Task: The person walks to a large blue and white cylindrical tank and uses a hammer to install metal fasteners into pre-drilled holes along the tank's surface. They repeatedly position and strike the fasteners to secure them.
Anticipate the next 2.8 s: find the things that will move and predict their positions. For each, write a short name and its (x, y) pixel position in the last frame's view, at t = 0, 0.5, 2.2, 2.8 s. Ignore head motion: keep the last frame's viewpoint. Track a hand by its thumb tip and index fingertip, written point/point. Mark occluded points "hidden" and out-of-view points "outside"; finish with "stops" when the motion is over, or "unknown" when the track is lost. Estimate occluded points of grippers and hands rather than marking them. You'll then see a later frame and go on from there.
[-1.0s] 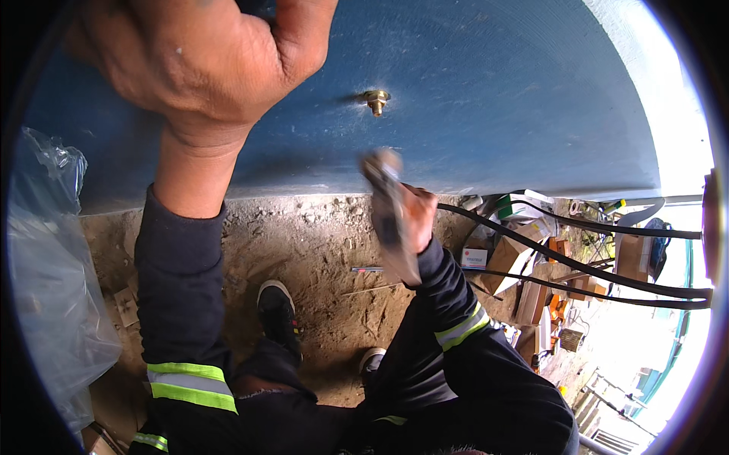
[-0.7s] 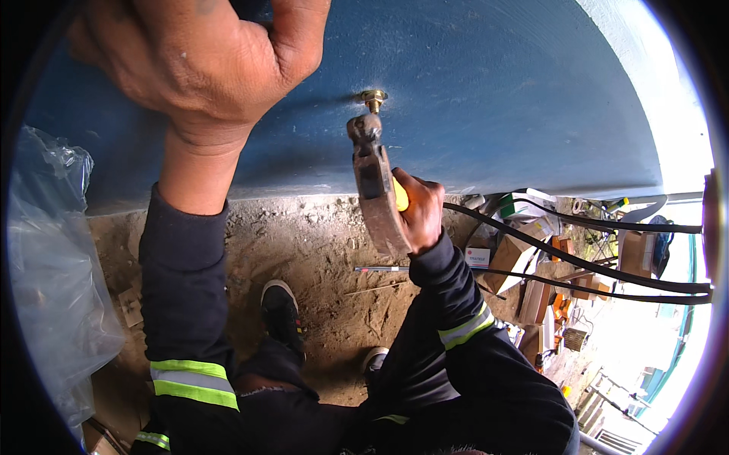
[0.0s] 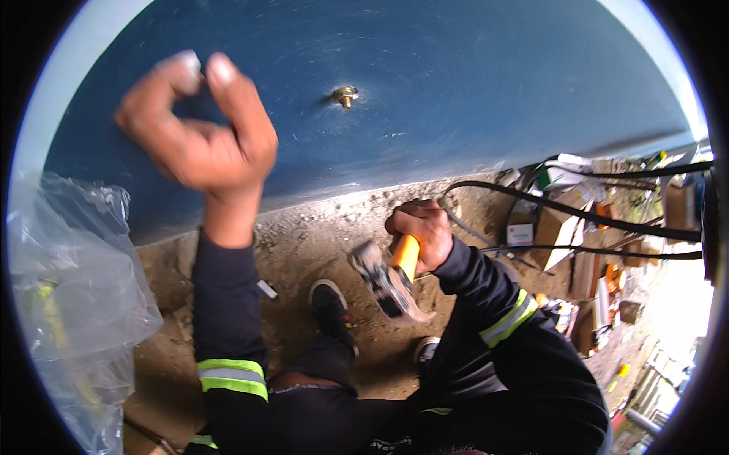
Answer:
claw hammer with yellow handle: (398, 271) (396, 289) hidden (480, 366)
left hand: (216, 62)/(192, 60) (340, 109)/(330, 106) outside unknown
right hand: (387, 247)/(394, 232) (399, 255)/(406, 241) (466, 351)/(465, 356) (465, 369)/(465, 374)

